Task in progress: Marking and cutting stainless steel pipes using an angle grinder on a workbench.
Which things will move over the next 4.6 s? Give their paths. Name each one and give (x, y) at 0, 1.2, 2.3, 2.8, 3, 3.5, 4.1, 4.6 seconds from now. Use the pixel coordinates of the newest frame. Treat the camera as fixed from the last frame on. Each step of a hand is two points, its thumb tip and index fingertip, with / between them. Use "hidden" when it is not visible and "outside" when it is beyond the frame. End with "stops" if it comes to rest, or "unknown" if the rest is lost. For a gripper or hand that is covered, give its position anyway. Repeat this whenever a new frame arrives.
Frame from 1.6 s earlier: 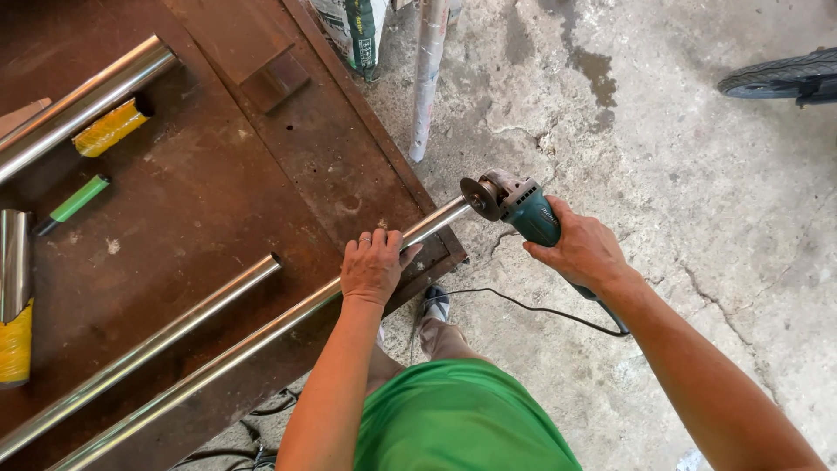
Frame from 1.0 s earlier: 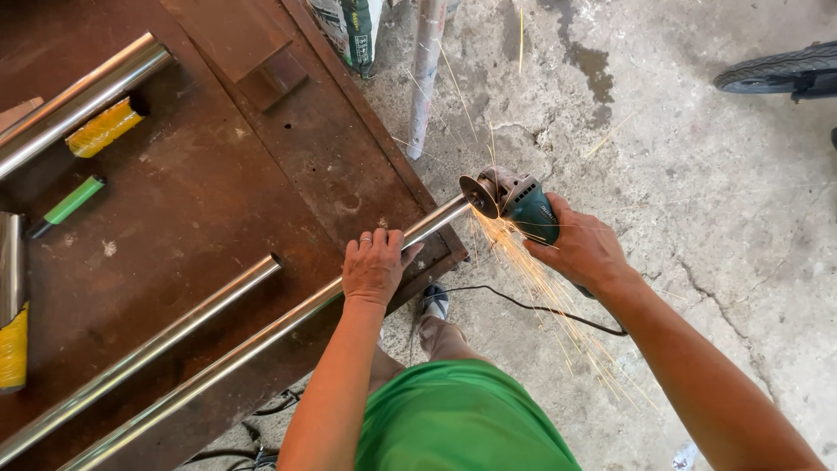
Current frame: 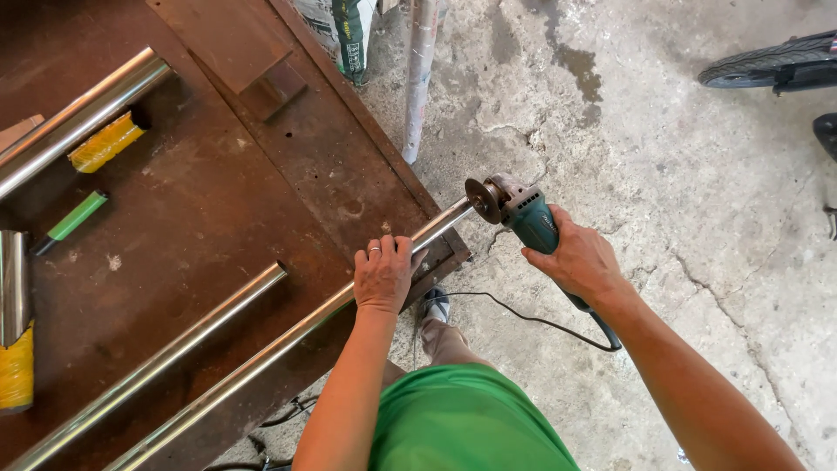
teal angle grinder: (528, 218) (530, 219) (538, 214) (535, 216) (537, 217) (532, 216) (561, 220) (554, 230)
long stainless steel pipe: (294, 334) (301, 330) (267, 346) (265, 343) (272, 342) (277, 342) (317, 326) (335, 321)
right hand: (519, 251)/(544, 212) (514, 249)/(544, 211) (543, 244)/(553, 201) (528, 248)/(548, 207) (530, 251)/(550, 209) (530, 248)/(551, 209) (546, 246)/(576, 212) (544, 259)/(568, 220)

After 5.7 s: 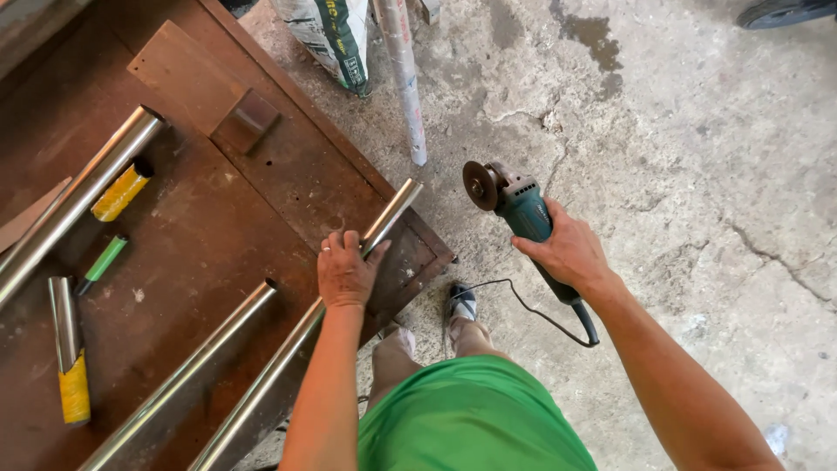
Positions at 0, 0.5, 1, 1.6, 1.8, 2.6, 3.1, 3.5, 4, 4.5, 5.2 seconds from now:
teal angle grinder: (524, 213) (562, 238) (534, 227) (524, 223) (512, 221) (492, 211) stops
long stainless steel pipe: (303, 328) (280, 343) (296, 348) (270, 355) (264, 357) (238, 375) stops
left hand: (389, 246)/(355, 245) (345, 272)/(316, 277) (398, 267)/(367, 263) (396, 262)/(365, 267) stops
right hand: (510, 241)/(540, 203) (548, 267)/(579, 235) (520, 253)/(550, 214) (514, 256)/(535, 207) (510, 255)/(522, 206) (498, 243)/(503, 195) stops

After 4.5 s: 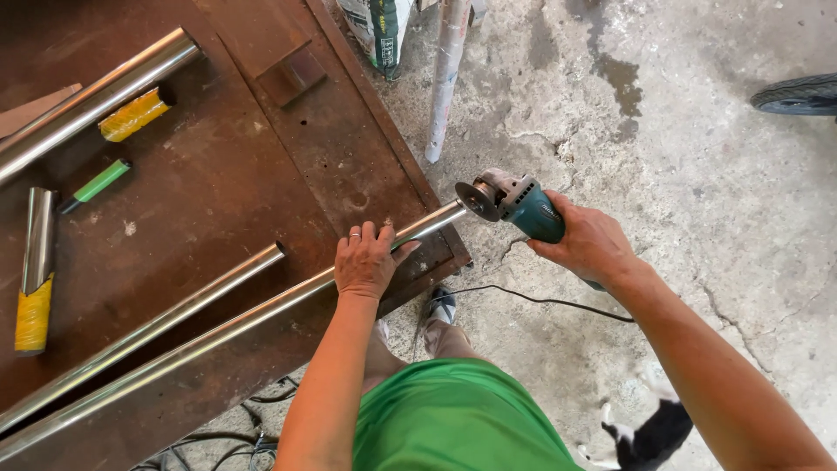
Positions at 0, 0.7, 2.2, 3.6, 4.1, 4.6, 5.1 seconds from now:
long stainless steel pipe: (238, 326) (239, 327) (243, 328) (241, 325) (274, 307) stops
left hand: (417, 243)/(383, 240) (418, 243)/(384, 240) (418, 244)/(385, 238) (420, 243)/(385, 233) (415, 233)/(384, 224) stops
right hand: (531, 245)/(543, 198) (528, 247)/(539, 200) (520, 249)/(541, 202) (512, 248)/(538, 206) (504, 250)/(541, 212) (498, 244)/(530, 206) (502, 242)/(531, 203)

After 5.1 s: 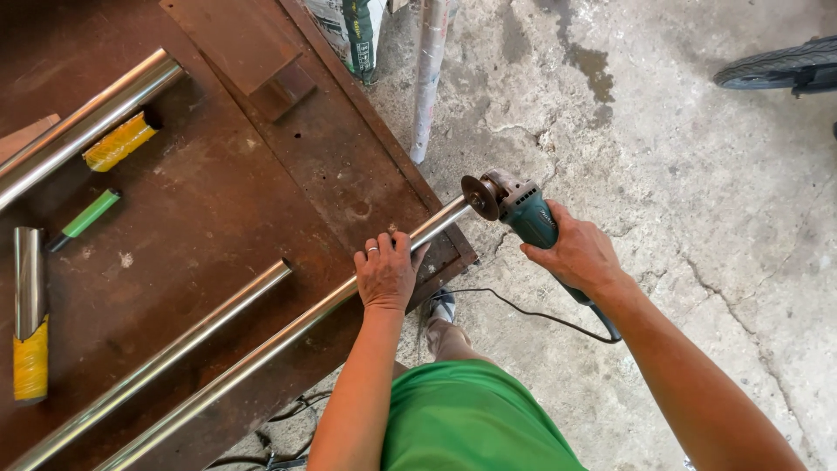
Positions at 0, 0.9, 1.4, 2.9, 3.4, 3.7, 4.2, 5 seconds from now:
teal angle grinder: (527, 217) (537, 224) (537, 224) (536, 224) (533, 225) (534, 225) (533, 223) (541, 206)
long stainless steel pipe: (288, 335) (311, 324) (325, 316) (331, 316) (331, 315) (331, 316) (334, 315) (302, 330)
right hand: (518, 247)/(542, 206) (524, 254)/(554, 217) (523, 253)/(550, 216) (517, 251)/(549, 217) (517, 251)/(546, 218) (515, 250)/(547, 217) (511, 249)/(543, 217) (542, 236)/(554, 192)

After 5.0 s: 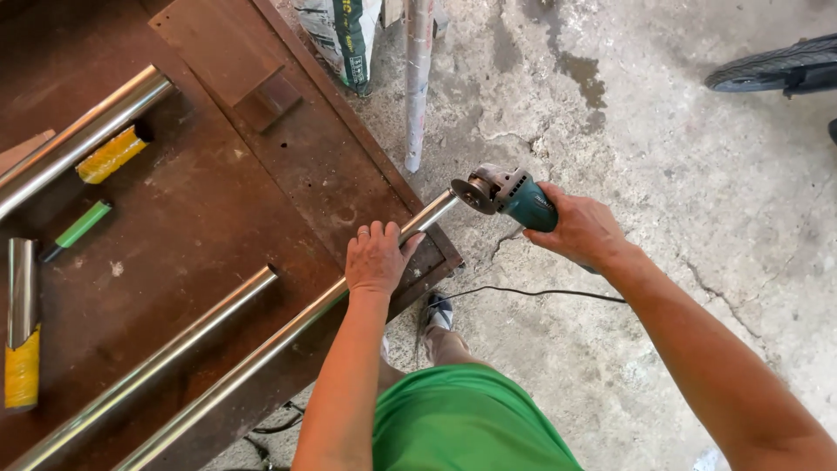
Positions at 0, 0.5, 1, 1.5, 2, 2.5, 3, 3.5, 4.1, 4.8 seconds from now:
teal angle grinder: (523, 204) (521, 197) (520, 194) (527, 199) (526, 206) (517, 207) (513, 206) (504, 209) (509, 221) (505, 216)
long stainless steel pipe: (289, 332) (276, 343) (273, 346) (273, 347) (271, 349) (276, 340) (286, 331) (300, 322) (301, 318) (308, 315)
right hand: (525, 233)/(536, 190) (528, 227)/(532, 180) (524, 231)/(530, 178) (530, 234)/(535, 181) (522, 237)/(540, 192) (511, 238)/(530, 196) (502, 238)/(526, 199) (486, 235)/(521, 204) (491, 249)/(524, 216) (485, 240)/(522, 212)

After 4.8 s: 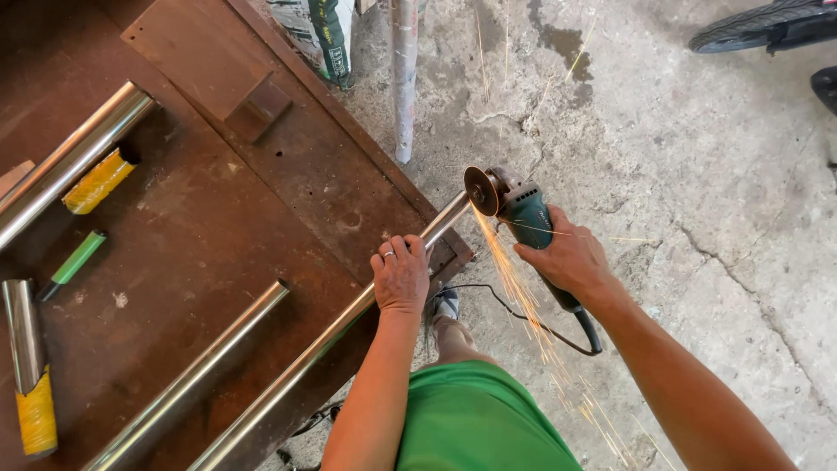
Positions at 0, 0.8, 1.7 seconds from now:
teal angle grinder: (526, 217) (527, 217) (538, 202)
long stainless steel pipe: (332, 332) (327, 339) (306, 355)
right hand: (508, 244)/(542, 211) (515, 247)/(545, 211) (542, 233)/(551, 187)

